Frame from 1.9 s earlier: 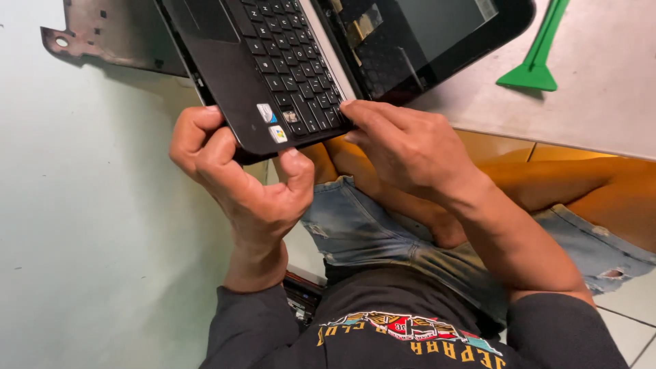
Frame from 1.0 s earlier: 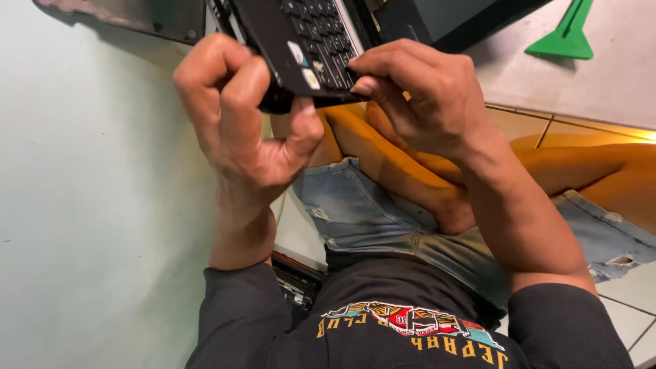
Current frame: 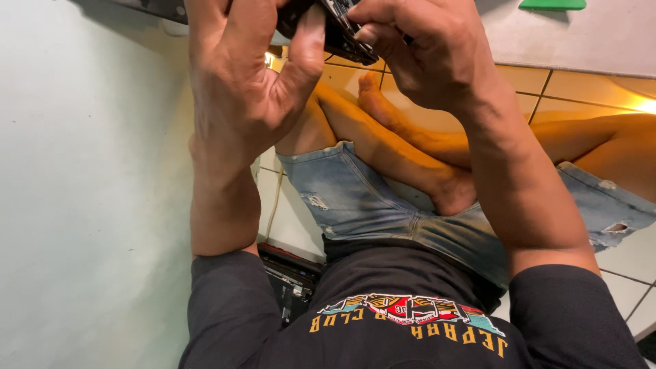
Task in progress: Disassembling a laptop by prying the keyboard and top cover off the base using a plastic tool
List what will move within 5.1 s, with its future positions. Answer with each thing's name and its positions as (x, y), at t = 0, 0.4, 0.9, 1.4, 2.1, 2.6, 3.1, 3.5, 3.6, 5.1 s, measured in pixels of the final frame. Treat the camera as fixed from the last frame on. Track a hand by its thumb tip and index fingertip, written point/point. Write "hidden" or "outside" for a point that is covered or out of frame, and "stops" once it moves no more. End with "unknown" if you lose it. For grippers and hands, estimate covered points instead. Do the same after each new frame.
blue and black laptop: (340, 18) outside outside outside outside outside outside outside outside outside
right hand: (365, 26)/(358, 18) (370, 17)/(365, 10) (353, 24)/(349, 7) (342, 30)/(332, 9) (343, 41)/(332, 22) (327, 59)/(329, 35) (337, 16)/outside outside outside outside

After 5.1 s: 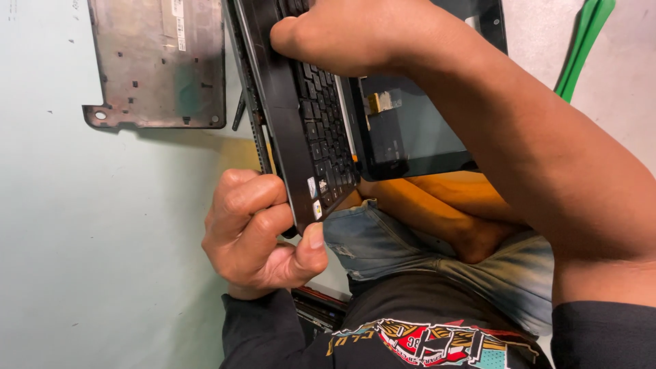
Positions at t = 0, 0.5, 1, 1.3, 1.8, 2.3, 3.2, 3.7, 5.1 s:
blue and black laptop: (338, 97) (346, 101) (345, 112) (352, 112) (349, 110) (344, 118) (339, 104) (346, 104) (355, 116)
left hand: (316, 228)/(290, 224) (316, 229)/(287, 224) (306, 220)/(272, 219) (304, 218)/(270, 220) (314, 219)/(276, 215) (320, 200)/(274, 210) (320, 199)/(268, 223) (318, 199)/(277, 211) (312, 221)/(262, 220)
right hand: (294, 42)/(328, 40) (289, 45)/(319, 52) unknown

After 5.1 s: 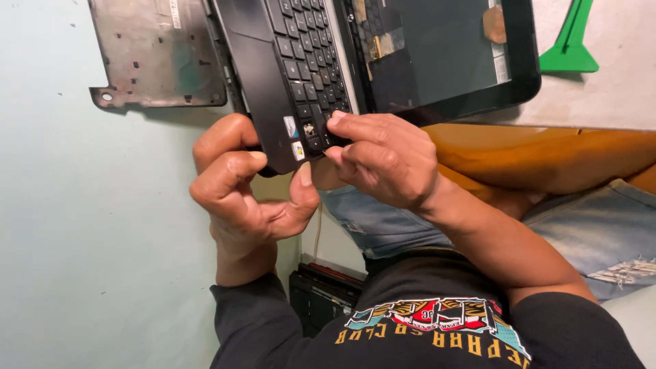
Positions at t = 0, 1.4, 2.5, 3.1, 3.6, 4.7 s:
blue and black laptop: (338, 56) (345, 42) (354, 44) (348, 43) (343, 36) (342, 58)
left hand: (301, 171)/(248, 166) (312, 167)/(272, 155) (323, 169)/(267, 160) (323, 162)/(261, 159) (310, 140)/(247, 137) (318, 133)/(270, 126)
right hand: (330, 156)/(346, 148) (332, 148)/(360, 152) (351, 135)/(368, 130) (349, 148)/(367, 145) (348, 130)/(365, 127) (366, 122)/(368, 120)

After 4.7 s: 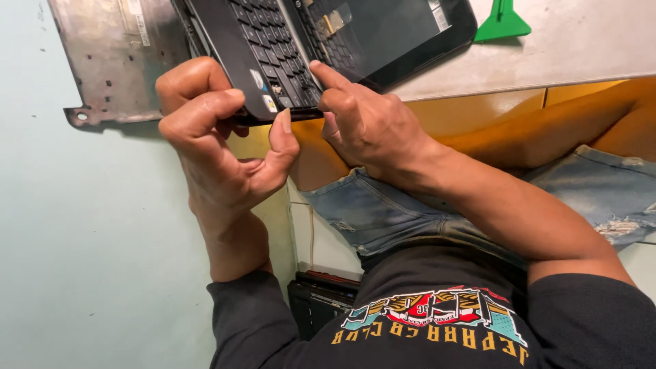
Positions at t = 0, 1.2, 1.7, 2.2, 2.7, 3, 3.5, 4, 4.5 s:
blue and black laptop: (297, 41) (305, 63) (305, 61) (301, 51) (302, 50) (297, 52) (295, 50) (295, 58) (299, 66)
left hand: (280, 112)/(228, 102) (279, 118)/(231, 108) (280, 121)/(233, 111) (286, 118)/(236, 106) (280, 119)/(232, 112) (277, 122)/(234, 115) (268, 127)/(233, 119) (273, 126)/(236, 119) (275, 124)/(234, 121)
right hand: (334, 108)/(334, 104) (341, 108)/(338, 112) (337, 109)/(336, 117) (326, 99)/(330, 96) (320, 116)/(325, 112) (310, 123)/(327, 113) (296, 123)/(317, 116) (304, 116)/(333, 107) (320, 111)/(335, 104)

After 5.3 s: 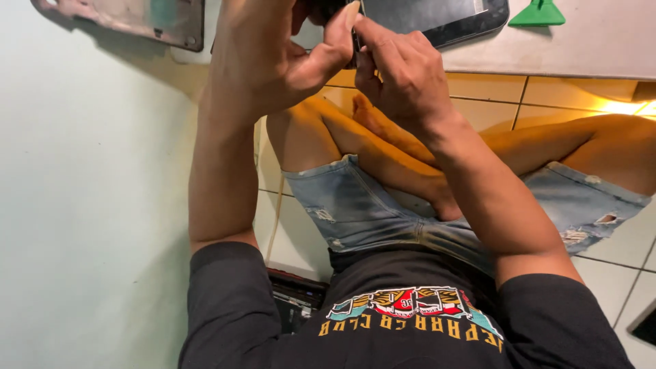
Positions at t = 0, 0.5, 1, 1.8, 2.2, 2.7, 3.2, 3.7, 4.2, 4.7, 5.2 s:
blue and black laptop: (384, 14) (398, 4) outside outside outside (389, 4) outside outside outside outside outside
left hand: (339, 23)/(315, 20) (356, 7)/(324, 14) outside outside outside outside (345, 5)/(291, 13) (345, 22)/outside (341, 25)/outside (339, 27)/(325, 6) (317, 44)/(306, 12)
right hand: (367, 47)/(358, 24) (367, 49)/(360, 25) (379, 23)/(381, 4) (363, 51)/(399, 42) (384, 47)/(399, 30) (347, 58)/(357, 41) (371, 64)/(369, 9) (366, 55)/outside (369, 55)/(370, 34) (366, 54)/(375, 37) (374, 55)/(387, 66)

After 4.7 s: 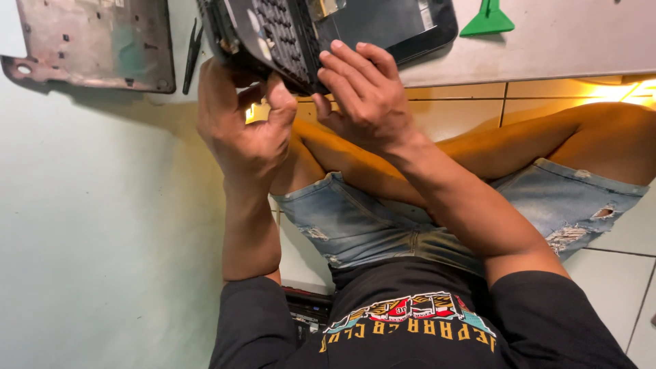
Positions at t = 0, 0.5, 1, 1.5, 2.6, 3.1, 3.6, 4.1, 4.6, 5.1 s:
blue and black laptop: (308, 36) (306, 14) (304, 18) (302, 1) (336, 29) (342, 61) outside outside outside outside
left hand: (270, 80)/(250, 66) (257, 94)/(241, 68) (244, 101)/(214, 82) (234, 110)/(201, 91) (301, 42)/(263, 56) unknown
right hand: (313, 91)/(320, 74) (317, 94)/(334, 101) (318, 88)/(332, 103) (324, 77)/(330, 94) (336, 87)/(330, 35) (306, 55)/outside outside (526, 19)/outside outside (538, 1)/outside

